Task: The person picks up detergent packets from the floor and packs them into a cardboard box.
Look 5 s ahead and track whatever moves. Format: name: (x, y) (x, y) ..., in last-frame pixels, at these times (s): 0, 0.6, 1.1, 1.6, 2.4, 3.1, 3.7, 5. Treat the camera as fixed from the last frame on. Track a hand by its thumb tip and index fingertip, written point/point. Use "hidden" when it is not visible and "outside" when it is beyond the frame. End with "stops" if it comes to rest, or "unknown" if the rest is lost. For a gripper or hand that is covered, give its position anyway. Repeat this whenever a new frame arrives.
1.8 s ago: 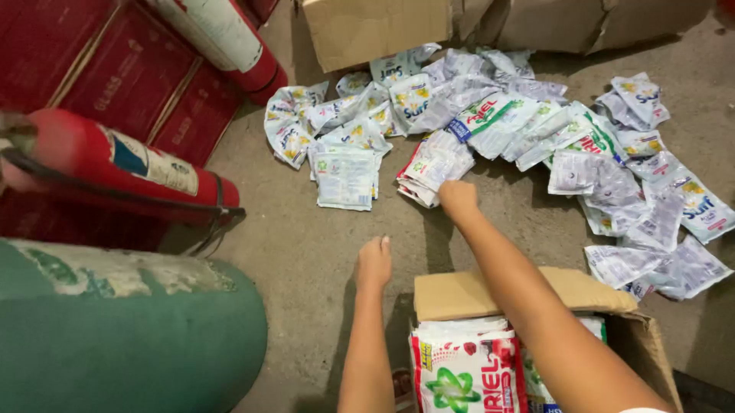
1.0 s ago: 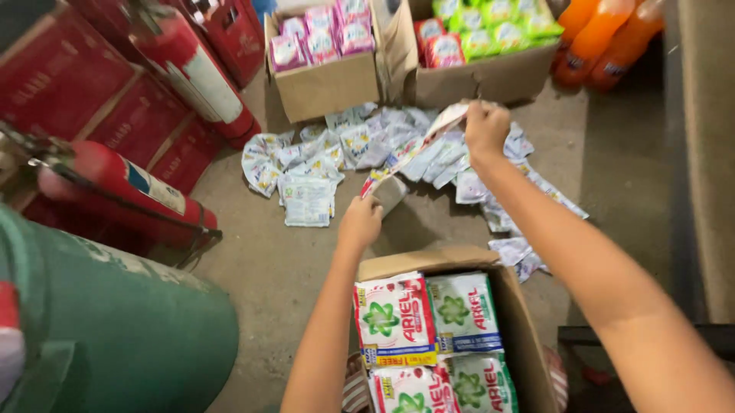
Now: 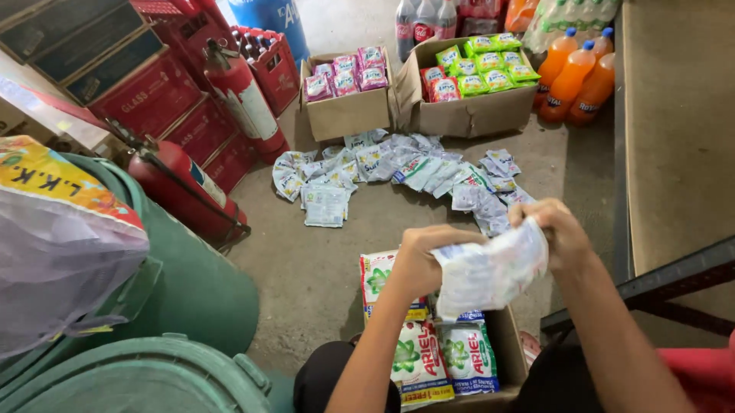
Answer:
red and white Ariel sachet strip: (491, 270) (464, 238) (461, 239) (466, 240) (466, 244) (474, 250) (455, 239) (485, 246)
left hand: (474, 259)/(477, 236) (440, 215)/(443, 216) (435, 217)/(417, 200) (437, 220)/(434, 202) (442, 221)/(439, 215) (463, 238)/(458, 231) (443, 231)/(453, 248) (454, 223)/(445, 229)
right hand: (537, 220)/(524, 231) (496, 228)/(490, 217) (495, 221)/(497, 207) (498, 217)/(498, 203) (503, 216)/(503, 214) (488, 231)/(487, 223) (493, 209)/(514, 188) (534, 216)/(485, 210)

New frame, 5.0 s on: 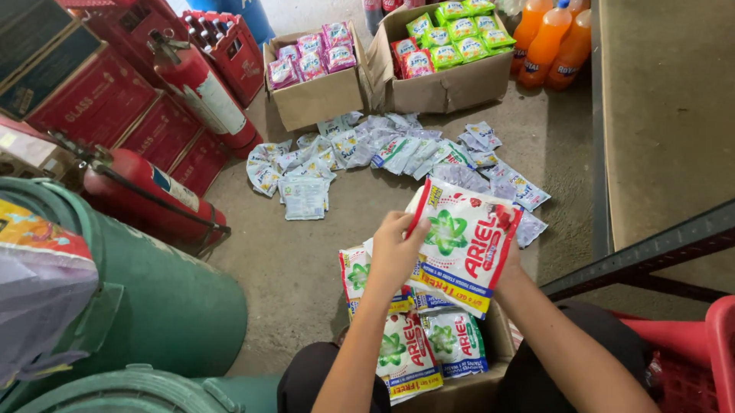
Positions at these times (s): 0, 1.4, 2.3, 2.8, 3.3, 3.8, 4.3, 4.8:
red and white Ariel sachet strip: (459, 243) (418, 226) (458, 244) (435, 240) (421, 233) (459, 209) (437, 240) (443, 237)
left hand: (424, 223)/(417, 228) (378, 214)/(398, 214) (414, 223)/(429, 220) (420, 232)/(418, 213) (397, 220)/(394, 207) (379, 215)/(401, 217) (419, 229)/(446, 222) (383, 222)/(424, 212)
right hand: (508, 207)/(458, 204) (461, 203)/(437, 208) (481, 200)/(443, 201) (483, 197)/(445, 199) (466, 207)/(430, 209) (489, 210)/(464, 192) (460, 227)/(438, 227) (475, 216)/(465, 219)

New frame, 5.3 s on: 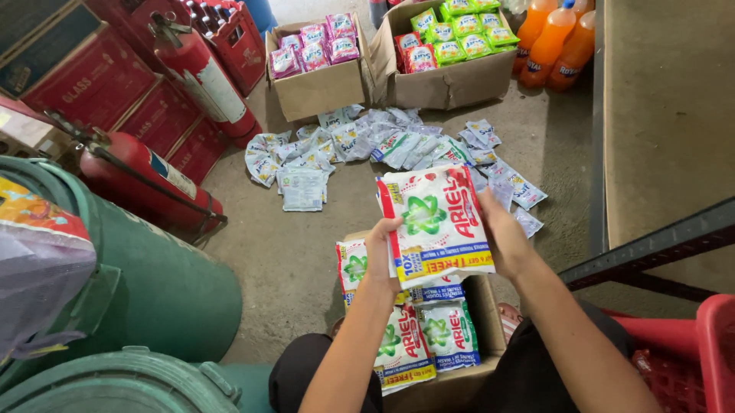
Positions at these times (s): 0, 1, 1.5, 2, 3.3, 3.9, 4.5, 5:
red and white Ariel sachet strip: (436, 225) (462, 241) (445, 239) (442, 244) (380, 319) (391, 315) (457, 309) (451, 309)
left hand: (400, 220)/(430, 208) (427, 236)/(442, 221) (416, 225)/(416, 222) (419, 228)/(425, 224) (360, 302)/(337, 300) (367, 300)/(340, 296) (454, 316)/(432, 280) (450, 324)/(425, 289)
right hand: (481, 193)/(449, 200) (471, 208)/(436, 210) (472, 208)/(441, 214) (475, 218)/(448, 224) (398, 294)/(399, 302) (401, 299)/(395, 303) (473, 282)/(473, 289) (464, 287)/(472, 296)

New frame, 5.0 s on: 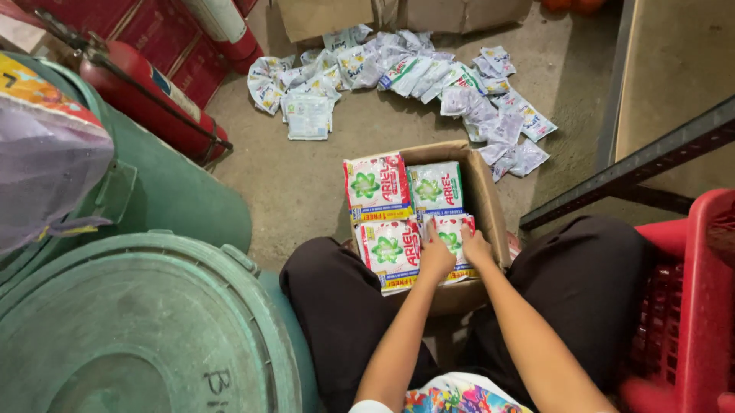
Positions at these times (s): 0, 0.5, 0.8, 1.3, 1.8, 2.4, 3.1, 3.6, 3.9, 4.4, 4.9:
red and white Ariel sachet strip: (450, 247) (446, 246) (448, 249) (443, 249) (454, 275) stops
green and white Ariel sachet strip: (427, 78) (427, 78) (427, 78) (427, 78) (427, 78) (429, 74) (428, 81) (463, 7) (452, 102) (492, 180) (492, 157)
left hand: (449, 257)/(426, 225) (452, 255)/(446, 223) (437, 248)/(436, 223) (435, 248)/(434, 226) (412, 143)/(405, 136) (345, 186)/(338, 189) (331, 170)/(323, 172) (379, 109)/(379, 85) (421, 151)/(420, 136) (473, 197)/(472, 184) (476, 175)/(464, 165)
right hand: (464, 227)/(472, 237) (457, 229)/(470, 241) (454, 235)/(472, 216) (445, 235)/(454, 223) (436, 132)/(436, 132) (411, 115)/(411, 101) (457, 71)/(459, 70) outside (516, 22)/(502, 41) (538, 116)/(532, 105) (544, 119)/(534, 120)

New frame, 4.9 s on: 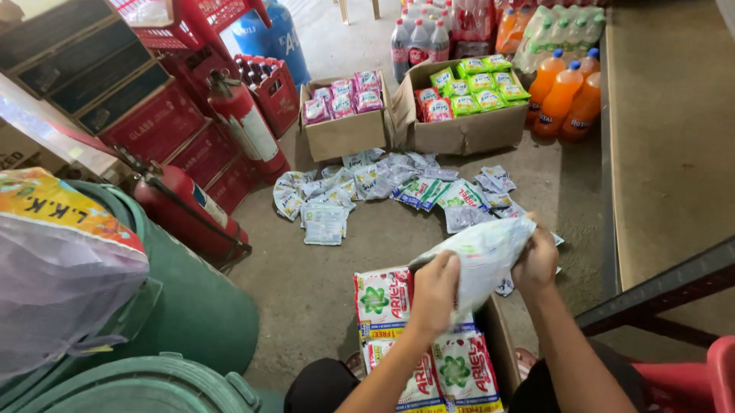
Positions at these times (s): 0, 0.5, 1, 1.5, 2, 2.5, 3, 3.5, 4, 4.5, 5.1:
green and white Ariel sachet strip: (482, 259) (492, 275) (484, 278) (414, 270) (439, 273) (442, 273) (448, 266) (450, 265) (451, 269) (464, 254) (411, 254)
left hand: (470, 274)/(459, 265) (476, 291)/(475, 265) (499, 316)/(513, 300) (397, 242)/(402, 242) (420, 264)/(424, 249) (403, 237)/(414, 247) (423, 247)/(394, 221) (425, 244)/(422, 233) (425, 247)/(417, 243) (403, 243)/(433, 287) (375, 244)/(398, 231)
right hand: (528, 224)/(520, 225) (520, 224)/(501, 222) (503, 231)/(478, 232) (461, 314)/(435, 298) (474, 252)/(470, 248) (484, 236)/(473, 243) (478, 241)/(481, 241) (475, 242)/(475, 227) (482, 241)/(484, 238) (503, 234)/(505, 231) (458, 281)/(453, 280)

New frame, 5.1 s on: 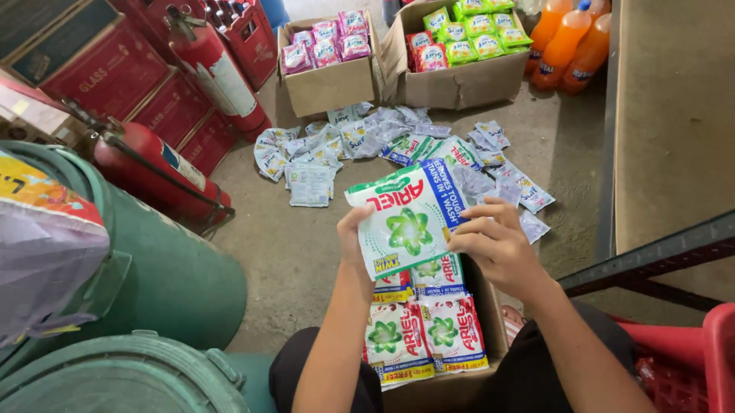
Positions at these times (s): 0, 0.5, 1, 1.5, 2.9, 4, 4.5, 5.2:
green and white Ariel sachet strip: (407, 218) (444, 245) (446, 230) (442, 222) (442, 239) (434, 241) (436, 234) (447, 249)
left hand: (367, 208)/(393, 193) (426, 256)/(434, 242) (435, 219)/(427, 204) (424, 213)/(423, 206) (436, 220)/(424, 214) (426, 229)/(422, 222) (426, 223)/(421, 219) (406, 210)/(447, 220)
right hand: (458, 248)/(453, 246) (479, 208)/(465, 212) (483, 198)/(487, 206) (494, 193)/(506, 183) (459, 219)/(462, 218) (450, 221)/(449, 217) (452, 226)/(441, 215) (493, 228)/(482, 227)

